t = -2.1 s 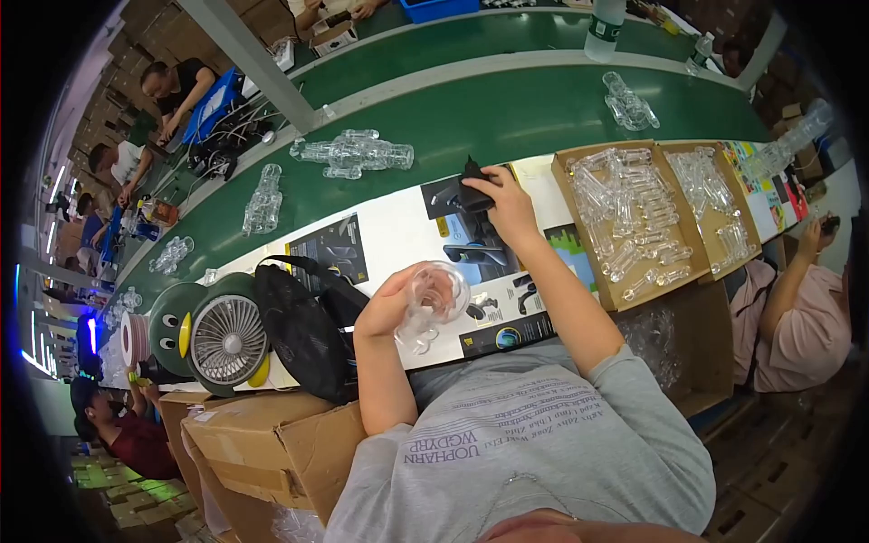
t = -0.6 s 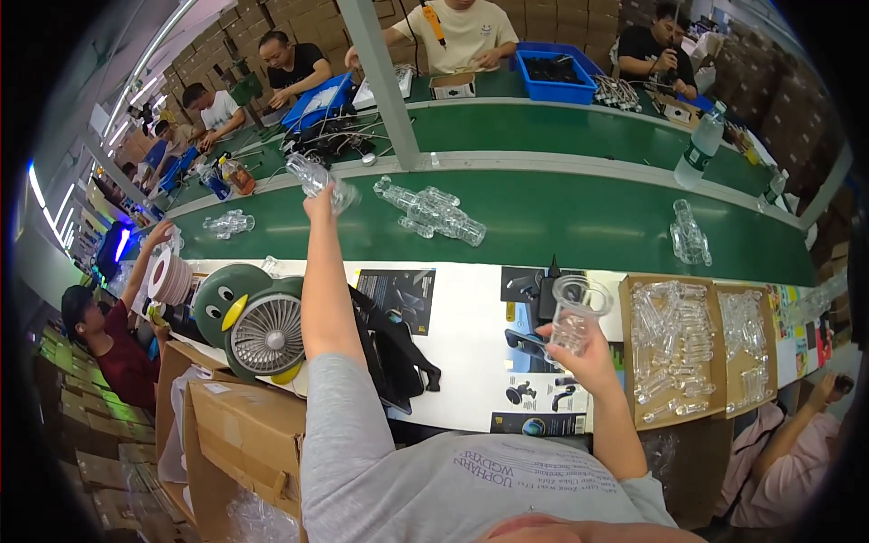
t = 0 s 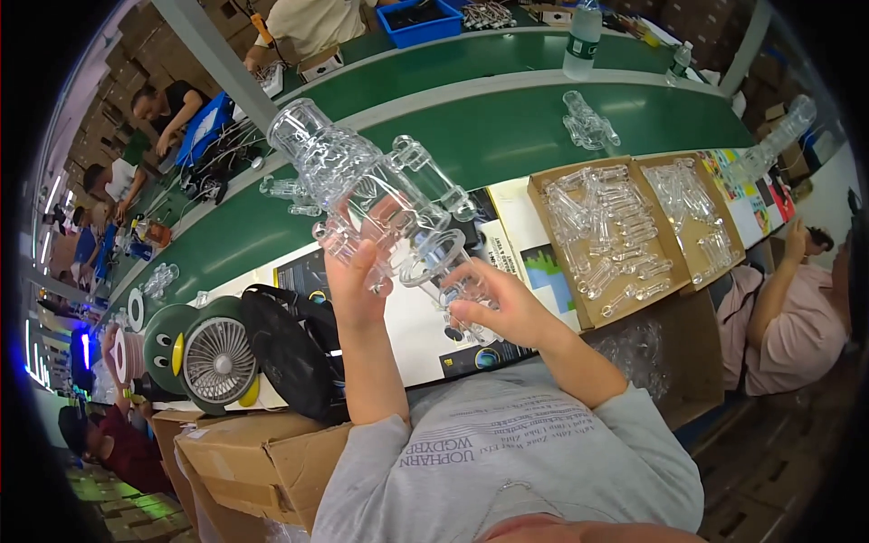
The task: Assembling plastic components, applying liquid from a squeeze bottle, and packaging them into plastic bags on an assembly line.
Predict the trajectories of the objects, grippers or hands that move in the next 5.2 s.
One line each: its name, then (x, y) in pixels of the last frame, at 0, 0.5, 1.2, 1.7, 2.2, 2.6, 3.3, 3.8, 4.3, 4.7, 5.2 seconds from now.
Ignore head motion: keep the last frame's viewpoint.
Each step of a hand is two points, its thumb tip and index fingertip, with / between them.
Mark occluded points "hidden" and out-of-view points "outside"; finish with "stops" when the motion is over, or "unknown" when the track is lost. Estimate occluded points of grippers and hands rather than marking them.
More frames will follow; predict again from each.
clear flanged plastic tube: (458, 288) (464, 301) (449, 343) (408, 362) (413, 359) (411, 364) (402, 264) (340, 175) (325, 190) stops
clear plastic rocket body: (367, 187) (367, 205) (336, 312) (328, 400) (348, 388) (349, 393) (354, 336) (401, 145) (395, 161) stops
clear plastic rocket with tube: (292, 193) (292, 193) (292, 193) (292, 193) (292, 193) (292, 193) (292, 193) (292, 193) (292, 193) (261, 215) (250, 227)
left hand: (368, 245)/(354, 188) (389, 276)/(354, 203) (239, 379)/(237, 213) (243, 486)/(214, 436) (315, 511)/(236, 429) (320, 509)/(237, 448) (408, 406)/(305, 317) (431, 145)/(436, 121) (426, 138)/(423, 125) (302, 217)/(305, 209) (292, 205)/(285, 196)
right hand: (455, 310)/(448, 287) (457, 320)/(450, 298) (460, 393)/(437, 345) (430, 377)/(409, 350) (423, 377)/(407, 344) (428, 382)/(406, 351) (435, 313)/(425, 256) (494, 287)/(486, 257) (502, 279)/(495, 252) (488, 288)/(478, 264) (490, 285)/(480, 258)

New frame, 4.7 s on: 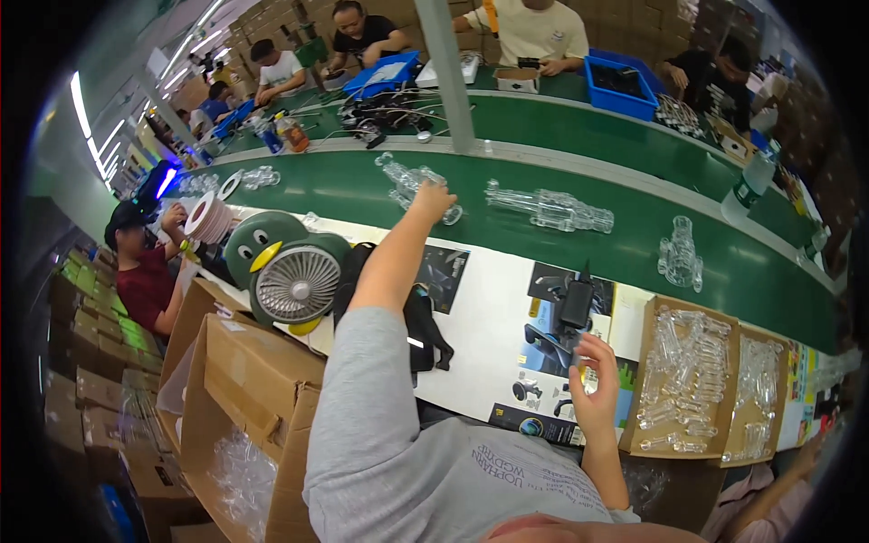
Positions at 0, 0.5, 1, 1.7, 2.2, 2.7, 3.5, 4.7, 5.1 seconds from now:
clear plastic rocket with tube: (418, 187) (395, 187) (375, 196) stops
clear flanged plastic tube: hidden hidden hidden hidden hidden (225, 418) (590, 322) (593, 375) (515, 239)
small clear plastic bag: hidden hidden hidden hidden hidden (232, 425) (574, 345) hidden hidden
left hand: (443, 207)/(449, 201) (439, 191)/(437, 179) (357, 183)/(340, 175) (275, 395)/(271, 389) (246, 402)/(235, 400) (232, 420)/(219, 422) (536, 268)/(551, 236) (577, 394)/(600, 343) (529, 253)/(522, 231)
right hand: (576, 371)/(582, 348) (578, 370)/(586, 344) (540, 384)/(541, 356) (514, 395)/(513, 367) (523, 398)/(520, 373) (523, 393)/(519, 369) (600, 413)/(605, 384) (594, 398)/(602, 390) (593, 304)/(581, 283)

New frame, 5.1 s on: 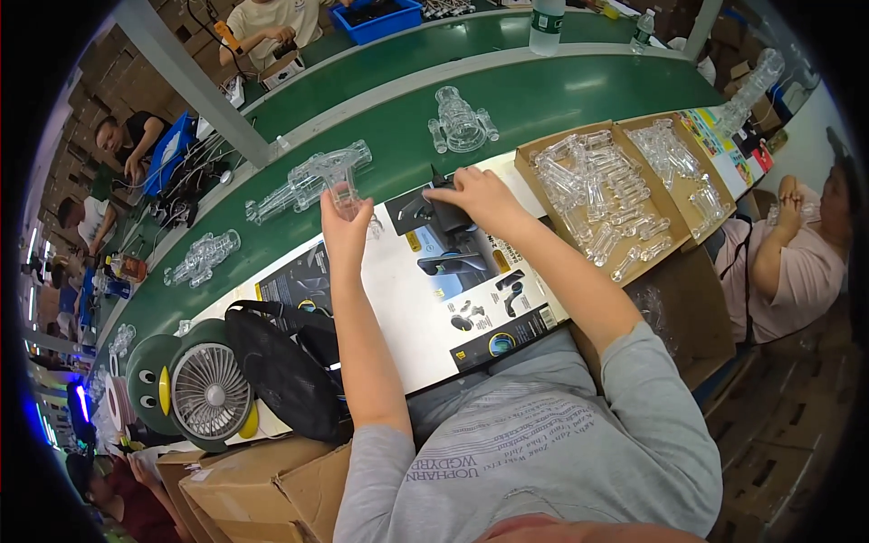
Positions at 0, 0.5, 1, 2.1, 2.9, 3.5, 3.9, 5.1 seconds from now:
black squeeze bottle: (448, 208) (447, 193) (468, 180) (466, 194) (470, 191) (476, 189) hidden hidden
clear flanged plastic tube: (348, 198) (338, 204) (365, 227) (380, 229) (382, 229) (384, 228) stops
left hand: (368, 199)/(348, 186) (357, 206)/(331, 199) (389, 229)/(357, 215) (405, 226)/(367, 208) (413, 233)/(371, 217) (416, 243)/(376, 211) (414, 241)/(369, 212) (413, 243)/(381, 205)
right hand: (463, 198)/(437, 189) (447, 208)/(431, 187) (477, 166)/(460, 161) (464, 185)/(454, 172) (470, 184)/(458, 169) (475, 186)/(465, 164) unknown

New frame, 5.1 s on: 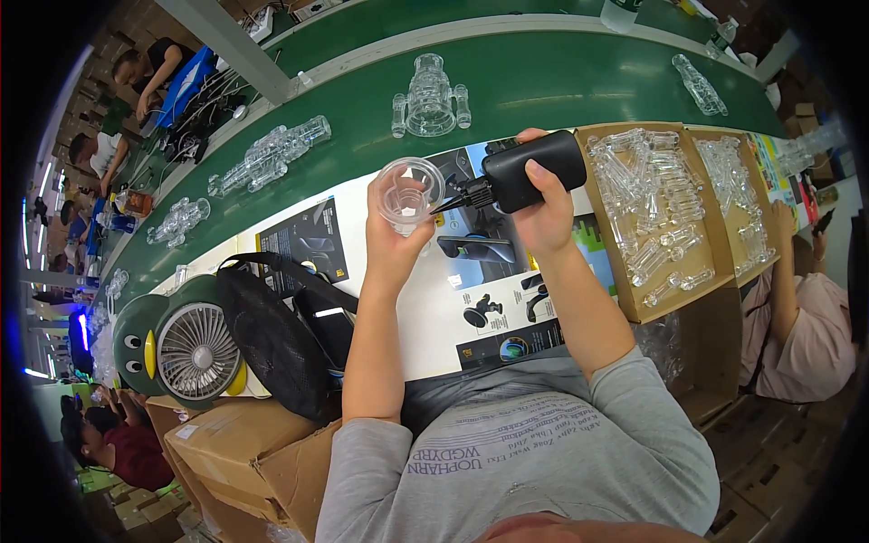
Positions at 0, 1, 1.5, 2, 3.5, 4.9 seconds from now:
black squeeze bottle: hidden (531, 169) (536, 166) (533, 166) (503, 153) hidden
clear flanged plastic tube: (409, 194) (405, 188) (404, 185) (404, 190) (368, 197) (459, 161)
clear plastic rocket body: (429, 98) (429, 98) (429, 98) (429, 98) (429, 98) (345, 91)
left hand: (435, 219)/(404, 169) (418, 207)/(383, 173) (404, 199)/(382, 167) (393, 198)/(391, 168) (341, 184)/(353, 163) (340, 121)/(323, 106)

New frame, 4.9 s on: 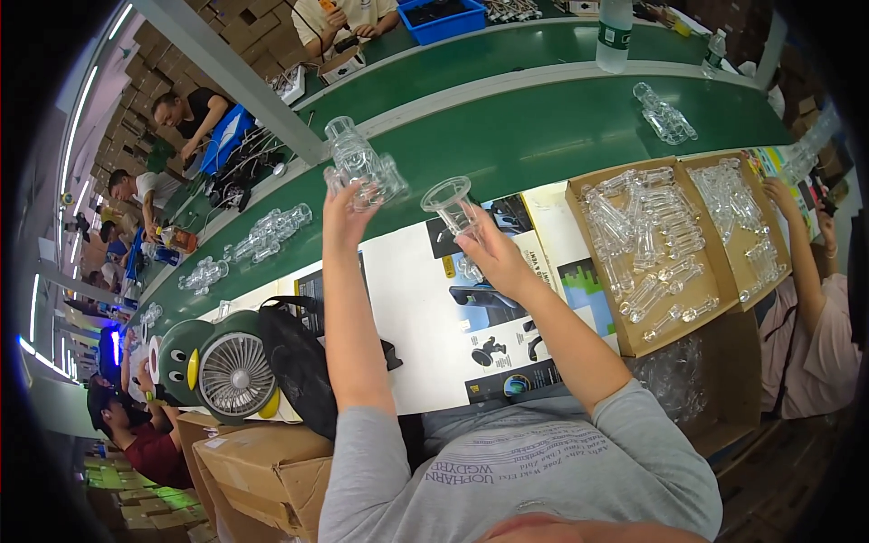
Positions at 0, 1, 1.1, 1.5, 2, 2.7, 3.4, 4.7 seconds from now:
clear flanged plastic tube: (459, 221) (446, 237) (446, 237) (445, 235) (453, 236) (436, 288) (437, 293) (306, 216)
clear plastic rocket body: (361, 164) (374, 201) (374, 201) (375, 200) (372, 194) (349, 279) (356, 282) (397, 171)
left hand: (362, 187)/(348, 172) (390, 230)/(363, 198) (389, 232)/(362, 197) (390, 232)/(361, 197) (401, 237)/(350, 187) (270, 283)/(252, 222) (267, 290)/(250, 229) (425, 169)/(414, 128)
right hand: (456, 243)/(462, 203) (456, 262)/(458, 216) (456, 262)/(457, 216) (455, 261)/(457, 214) (454, 262)/(456, 213) (435, 305)/(430, 265) (442, 296)/(434, 266) (467, 247)/(459, 222)

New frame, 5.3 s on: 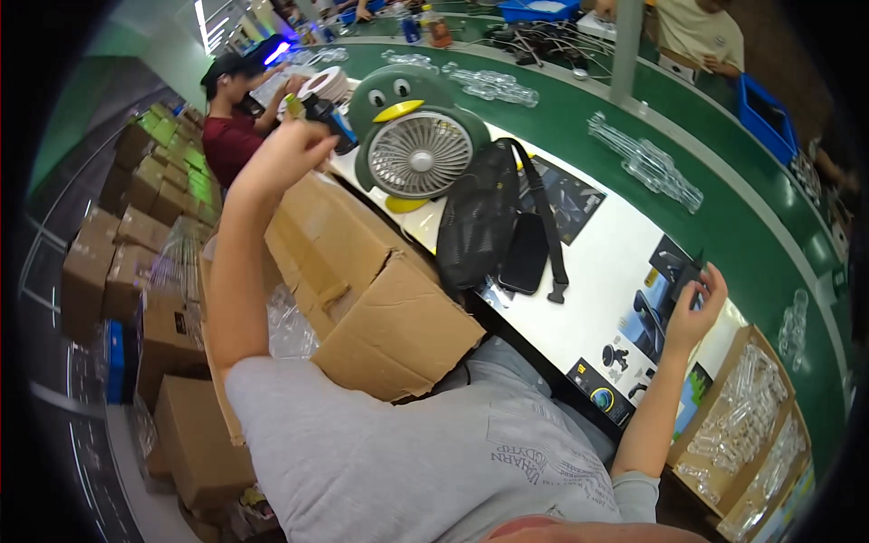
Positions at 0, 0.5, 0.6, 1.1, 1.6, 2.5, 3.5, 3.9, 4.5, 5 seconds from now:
black squeeze bottle: (688, 281) (688, 281) (688, 281) (688, 281) (688, 281) (688, 281) (688, 281) (688, 281) (688, 282) (744, 299)
clear flanged plastic tube: hidden hidden hidden (248, 226) (684, 276) (677, 250) (646, 201) (629, 210) (637, 221) (651, 224)
small clear plastic bag: hidden hidden hidden (249, 233) (680, 284) (668, 246) outside hidden hidden hidden
left hand: (333, 145)/(322, 157) (280, 304)/(277, 299) (282, 284)/(279, 277) (223, 212)/(224, 201) (697, 255)/(708, 255) (643, 218)/(650, 213) (619, 173)/(627, 172) (627, 184)/(622, 158) (635, 185)/(650, 190) (660, 247)/(665, 215)
right hand: (696, 283)/(711, 265) (697, 280)/(711, 262) (707, 290)/(722, 273) (701, 288)/(713, 269) (652, 295)/(686, 255) (669, 282)/(701, 264) outside (729, 509)/(738, 505) (691, 294)/(676, 277) (743, 296)/(751, 279)

